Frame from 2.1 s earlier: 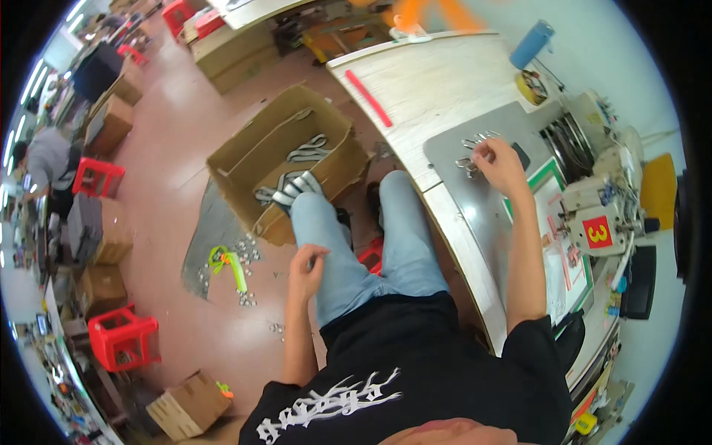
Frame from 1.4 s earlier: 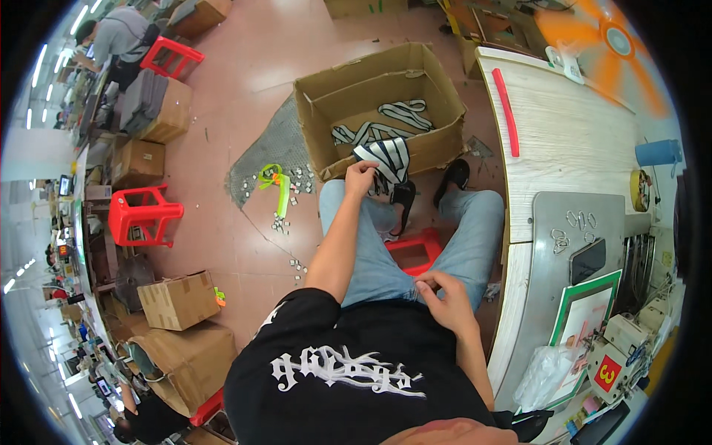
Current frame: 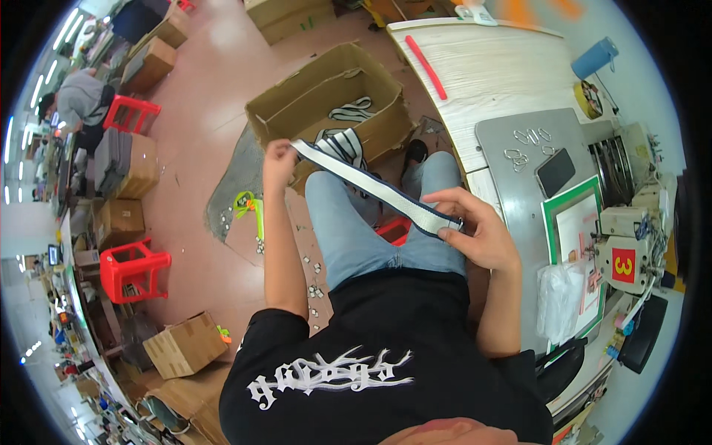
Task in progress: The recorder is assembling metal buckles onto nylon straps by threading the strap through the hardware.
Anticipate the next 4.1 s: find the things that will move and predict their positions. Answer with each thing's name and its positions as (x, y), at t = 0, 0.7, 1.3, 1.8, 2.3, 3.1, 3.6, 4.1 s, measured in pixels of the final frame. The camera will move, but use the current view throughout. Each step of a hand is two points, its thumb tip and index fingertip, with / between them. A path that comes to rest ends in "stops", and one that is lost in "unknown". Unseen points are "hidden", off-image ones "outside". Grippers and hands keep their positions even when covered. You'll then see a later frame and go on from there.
white strap with navy edges and slider buckle: (373, 187) (388, 193) (328, 178) (380, 206) (392, 176) (381, 199) (401, 188) (397, 189)
left hand: (295, 147)/(292, 137) (399, 192)/(419, 188) (252, 92)/(263, 85) (279, 81)/(307, 76) (373, 108)/(394, 104) (319, 84)/(332, 86) (399, 154)/(410, 151) (409, 178)/(407, 170)
right hand: (445, 234)/(430, 200) (439, 168)/(435, 150) (396, 248)/(399, 253) (513, 264)/(481, 236) (388, 154)/(396, 129) (466, 277)/(454, 264) (412, 173)/(422, 161) (514, 159)/(517, 153)

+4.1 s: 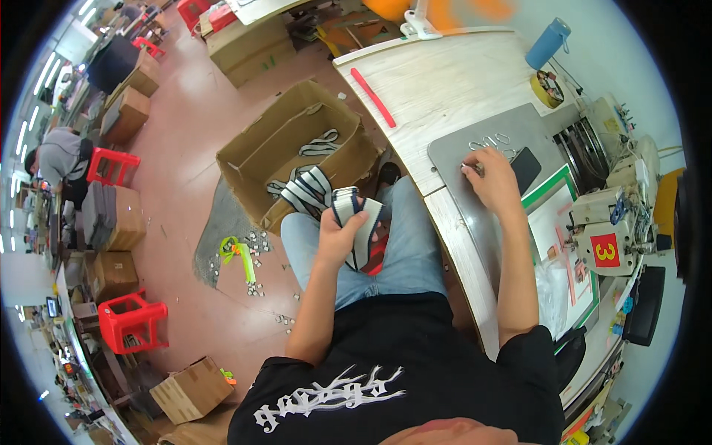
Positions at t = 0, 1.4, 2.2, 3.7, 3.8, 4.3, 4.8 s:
white strap with navy edges and slider buckle: (356, 222) (356, 225) (366, 213) (365, 212) (360, 215) (369, 224) (374, 216)
metal rectangular ring: (469, 168) (382, 219) hidden hidden hidden hidden hidden
left hand: (365, 210)/(363, 203) (343, 188)/(360, 171) (359, 212)/(358, 187) (355, 211)/(355, 195) (355, 214)/(356, 203) (363, 219)/(364, 216) (361, 216)/(362, 209)
right hand: (470, 169)/(473, 162) (389, 223)/(388, 206) (373, 210)/(379, 194) (374, 213)/(373, 204) (372, 215)/(371, 209) (384, 210)/(383, 204) (375, 211)/(376, 198)

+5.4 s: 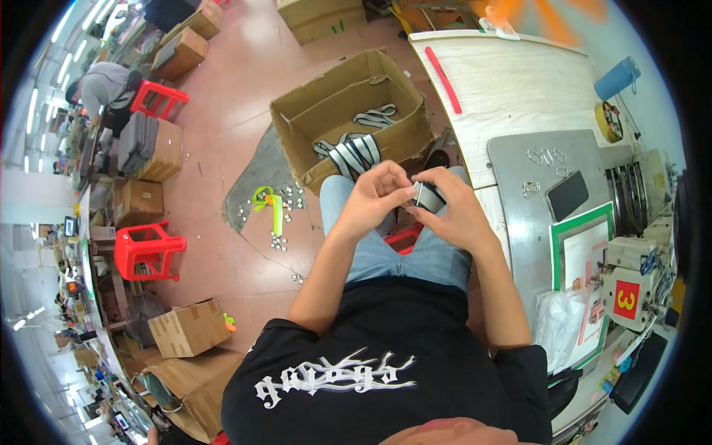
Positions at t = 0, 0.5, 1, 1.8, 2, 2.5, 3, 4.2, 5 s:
white strap with navy edges and slider buckle: (426, 197) (405, 181) (317, 165) (411, 185) (385, 163) (440, 184) (488, 124) (490, 110) (490, 110)
metal rectangular ring: hidden hidden hidden hidden hidden (556, 182) (600, 96) (585, 86) (585, 86)
left hand: (407, 188)/(400, 183) (381, 153)/(408, 150) (194, 137)/(208, 127) (392, 170)/(392, 162) (305, 134)/(311, 133) (331, 182)/(330, 172) (353, 164)/(351, 166) (349, 169)/(350, 159) (315, 149)/(310, 147)
right hand: (417, 203)/(423, 177) (407, 201)/(420, 178) (428, 219)/(435, 193) (427, 205)/(419, 156) (467, 220)/(466, 191) (546, 186)/(548, 165) (600, 89)/(605, 94) (528, 201)/(528, 185) (427, 180)/(422, 179)

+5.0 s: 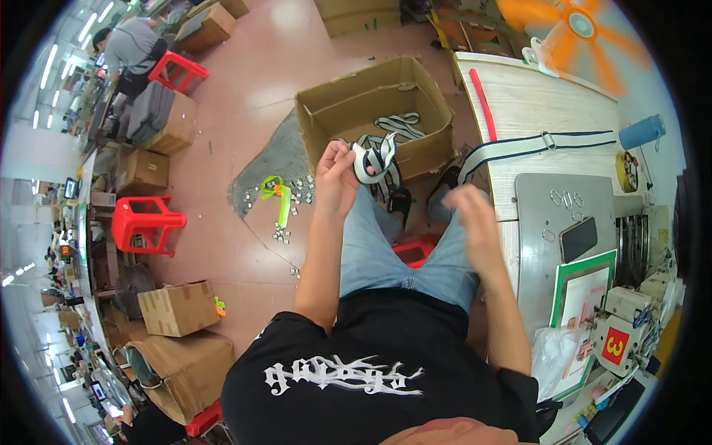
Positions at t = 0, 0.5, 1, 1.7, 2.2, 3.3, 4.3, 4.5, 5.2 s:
white strap with navy edges and slider buckle: (373, 161) (357, 216) (382, 175) (376, 211) (420, 228) (394, 108) (390, 221) (388, 235) (393, 199)
left hand: (351, 152)/(346, 148) (311, 122)/(309, 122) (376, 170)/(372, 161) (339, 134)/(335, 129) (419, 252)/(453, 226) (391, 111)/(382, 48) (259, 67)/(264, 57) (314, 78)/(335, 59) (335, 76)/(349, 75)
right hand: (460, 206)/(455, 204) (380, 267)/(397, 274) (422, 221)/(424, 207) (403, 284)/(400, 274) (444, 246)/(437, 229) (392, 154)/(388, 140) (514, 399)/(518, 382) (474, 303)/(465, 267) (426, 296)/(430, 284)

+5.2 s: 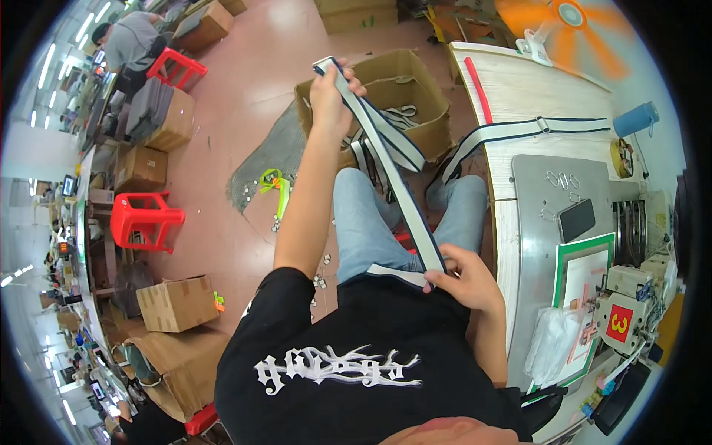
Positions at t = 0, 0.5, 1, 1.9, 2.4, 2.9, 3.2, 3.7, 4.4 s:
white strap with navy edges and slider buckle: (392, 178) (399, 204) (425, 202) (427, 196) (426, 194) (432, 197) (425, 193) (448, 184) (458, 186)
metal rectangular ring: hidden hidden hidden (449, 180) (448, 181) (451, 192) (453, 210) (460, 189) hidden
left hand: (334, 64)/(348, 63) (355, 90)/(365, 93) (431, 177)/(437, 172) (443, 189)/(438, 186) (442, 188)/(440, 183) (438, 191)/(440, 189) (425, 161)/(439, 166) (444, 172)/(458, 158) (445, 186)/(464, 174)
right hand: (427, 274)/(431, 262) (473, 304)/(450, 279) (446, 180)/(449, 178) (457, 187)/(453, 177) (454, 190)/(454, 173) (455, 203)/(459, 195) (466, 207)/(466, 200) (466, 196)/(468, 179) (473, 187)/(483, 169)

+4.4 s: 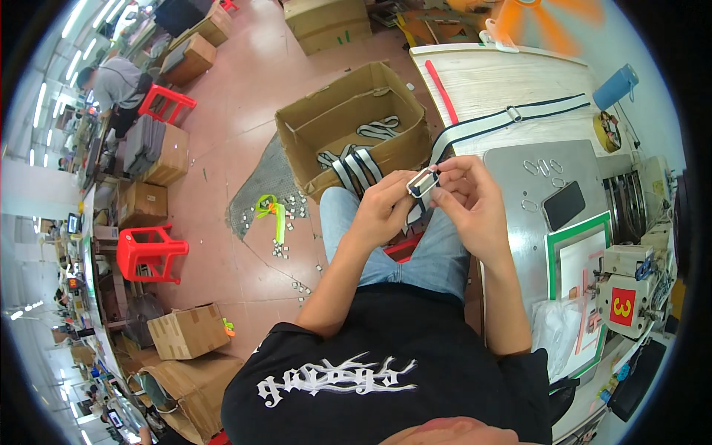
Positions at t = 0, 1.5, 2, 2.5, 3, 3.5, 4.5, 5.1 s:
white strap with navy edges and slider buckle: (421, 191) (428, 194) (425, 196) (402, 173) (384, 182) (329, 186) (386, 185) (468, 161)
metal rectangular ring: hidden hidden hidden hidden hidden hidden (516, 225) (587, 127)
left hand: (410, 193)/(427, 179) (417, 201)/(420, 184) (417, 198)/(418, 183) (375, 166)/(371, 160) (374, 161)/(402, 160) (221, 170)/(228, 167) (245, 155)/(248, 165) (360, 199)/(356, 198)
right hand: (433, 191)/(441, 171) (433, 193)/(436, 176) (430, 191)/(430, 178) (422, 203)/(429, 175) (394, 208)/(411, 187) (407, 215)/(420, 192) (502, 237)/(502, 216) (587, 121)/(588, 119)

